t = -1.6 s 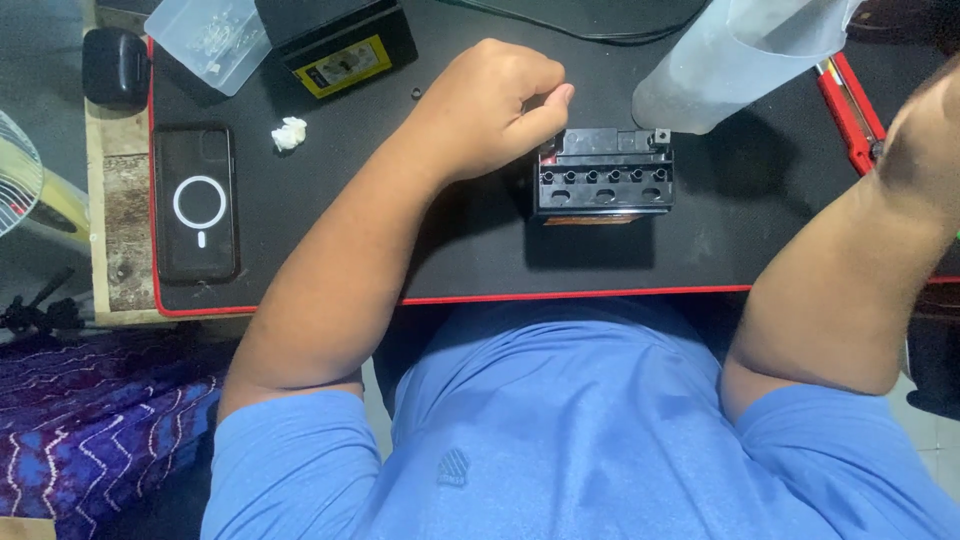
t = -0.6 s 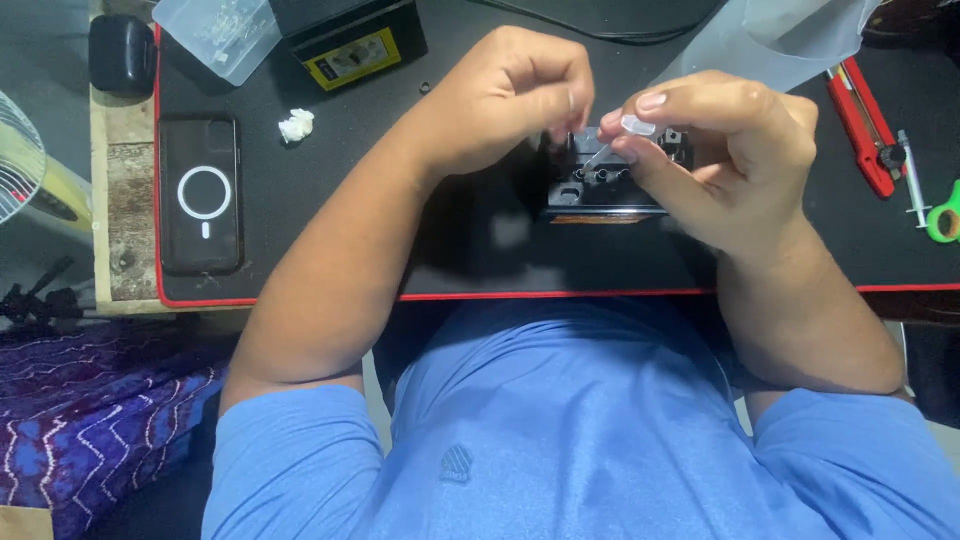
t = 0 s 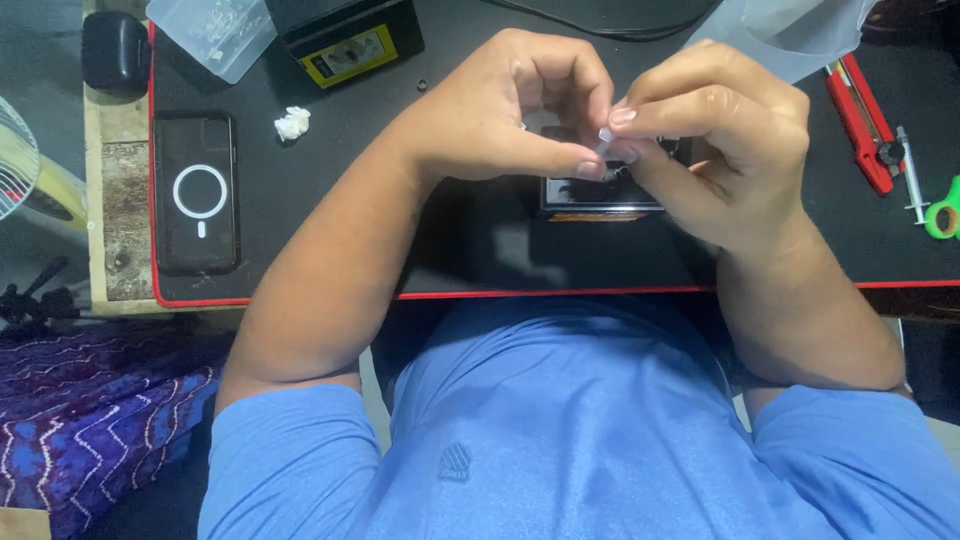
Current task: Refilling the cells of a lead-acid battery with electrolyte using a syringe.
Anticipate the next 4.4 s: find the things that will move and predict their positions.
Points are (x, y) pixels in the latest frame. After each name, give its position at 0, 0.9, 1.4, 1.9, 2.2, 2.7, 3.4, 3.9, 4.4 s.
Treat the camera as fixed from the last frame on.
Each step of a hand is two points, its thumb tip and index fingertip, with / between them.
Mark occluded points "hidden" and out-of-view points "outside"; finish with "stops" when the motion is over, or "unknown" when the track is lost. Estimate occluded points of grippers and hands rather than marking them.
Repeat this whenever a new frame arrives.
left hand: (602, 176)/(601, 131) (605, 168)/(610, 153) (607, 171)/(609, 155) (604, 172)/(611, 153) (609, 172)/(597, 129) (609, 165)/(582, 126) stops
right hand: (611, 135)/(617, 122) (662, 66)/(659, 34) (685, 85)/(643, 75) (680, 87)/(659, 70) (686, 102)/(659, 69) (681, 98)/(663, 74) (678, 94)/(660, 64) stops

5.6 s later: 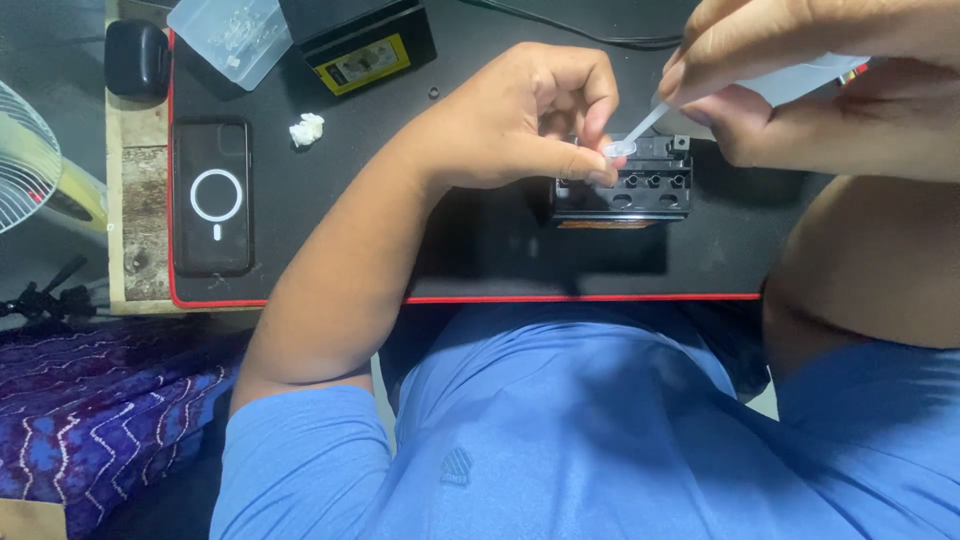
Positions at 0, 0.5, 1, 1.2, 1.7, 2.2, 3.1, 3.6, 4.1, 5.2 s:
clear plastic syringe with white plunger: (624, 145) (624, 146) (623, 145) (624, 146) (631, 138) (627, 138) hidden hidden hidden (633, 164)
left hand: (616, 177)/(593, 142) (615, 177)/(592, 139) (614, 177)/(592, 141) (608, 186)/(589, 141) (599, 181)/(590, 139) (581, 99)/(576, 93) (576, 76)/(575, 65) (572, 71)/(572, 64) (573, 68)/(575, 61) (580, 74)/(582, 65)

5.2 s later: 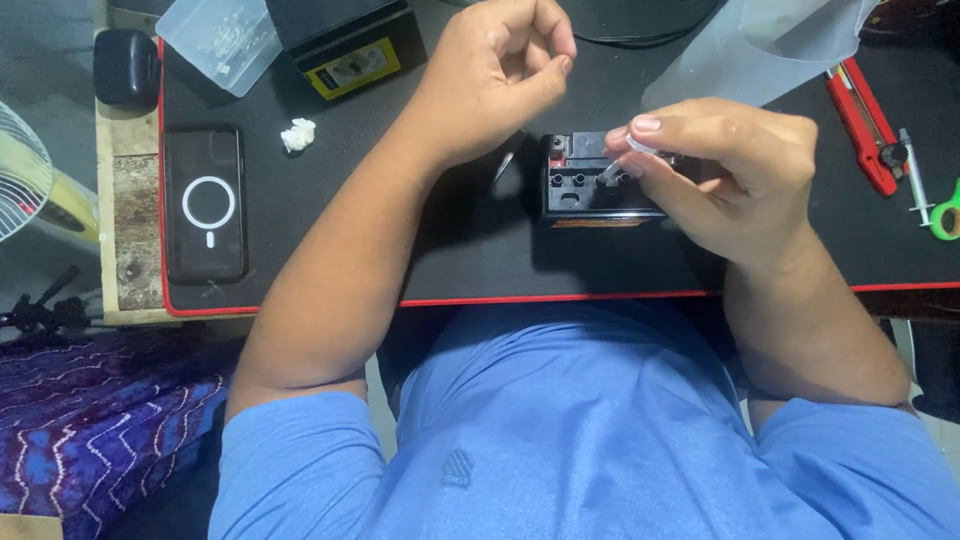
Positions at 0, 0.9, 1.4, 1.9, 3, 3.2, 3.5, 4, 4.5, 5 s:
clear plastic syringe with white plunger: (622, 162) (633, 155) (639, 143) stops
left hand: (568, 74)/(570, 65) (642, 168)/(649, 162) (641, 168)/(647, 156) (639, 173)/(643, 164) stops
right hand: (622, 152)/(638, 133) (637, 143)/(640, 133) (651, 110)/(667, 121) (699, 93)/(668, 39) (787, 68)/(732, 57) (732, 122)/(724, 59) (710, 121)/(690, 60) stops

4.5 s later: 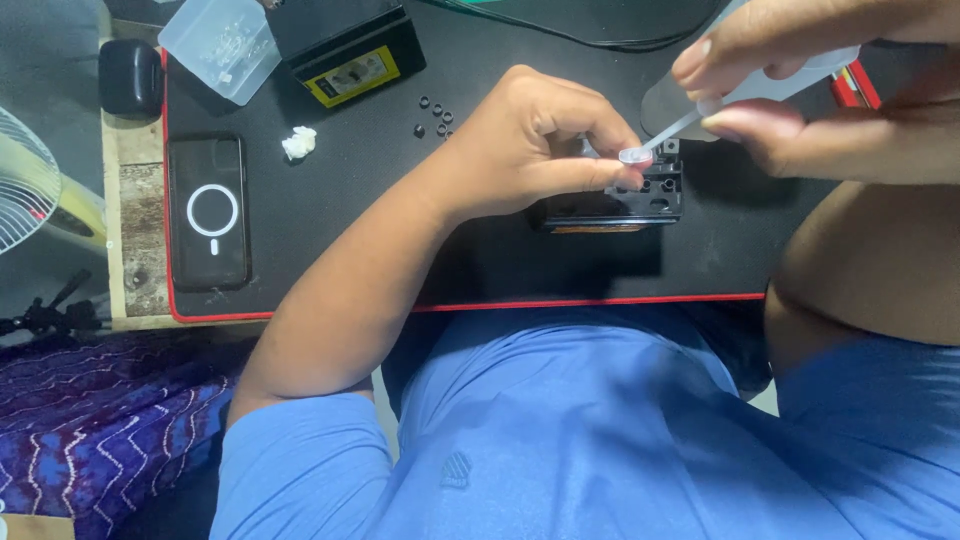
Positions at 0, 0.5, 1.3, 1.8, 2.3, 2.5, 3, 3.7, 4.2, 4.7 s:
left hand: (640, 183)/(637, 173) (638, 185)/(637, 171) (638, 187)/(637, 172) (638, 186)/(637, 172) (637, 186)/(637, 170) (637, 189)/(637, 172) (636, 186)/(632, 171) (632, 188)/(631, 171) (630, 194)/(629, 171) (624, 189)/(617, 159)
right hand: (705, 125)/(693, 74) (707, 131)/(690, 73) (709, 128)/(687, 75) (706, 130)/(687, 75) (704, 120)/(686, 76) (708, 119)/(689, 77) (705, 132)/(686, 82) (691, 146)/(653, 69) (702, 164)/(686, 104) (704, 192)/(727, 34)

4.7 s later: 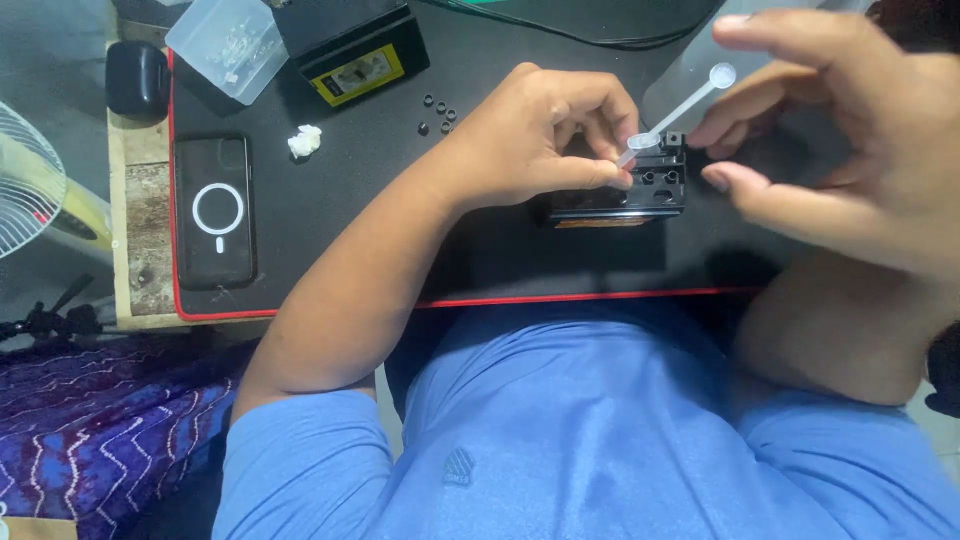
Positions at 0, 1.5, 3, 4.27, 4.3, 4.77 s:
left hand: (626, 183)/(620, 153) (585, 61)/(603, 110) (577, 88)/(595, 105) stops
right hand: (706, 183)/(726, 27) (614, 165)/(674, 73) (640, 162)/(645, 104) (616, 168)/(644, 96) (617, 166)/(647, 94) (624, 160)/(692, 68)

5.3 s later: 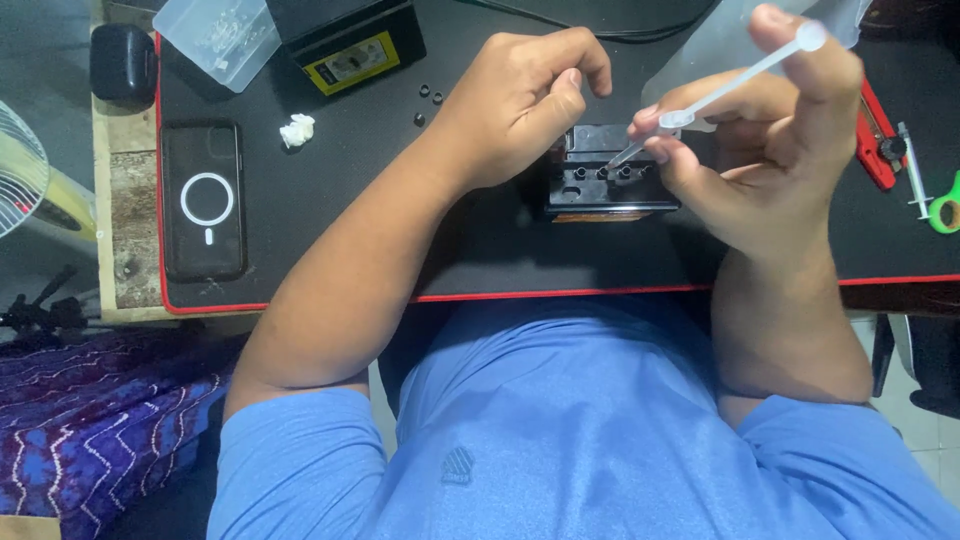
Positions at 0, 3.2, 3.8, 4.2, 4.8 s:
clear plastic syringe with white plunger: (686, 116) hidden (704, 125) (664, 137) (626, 157)

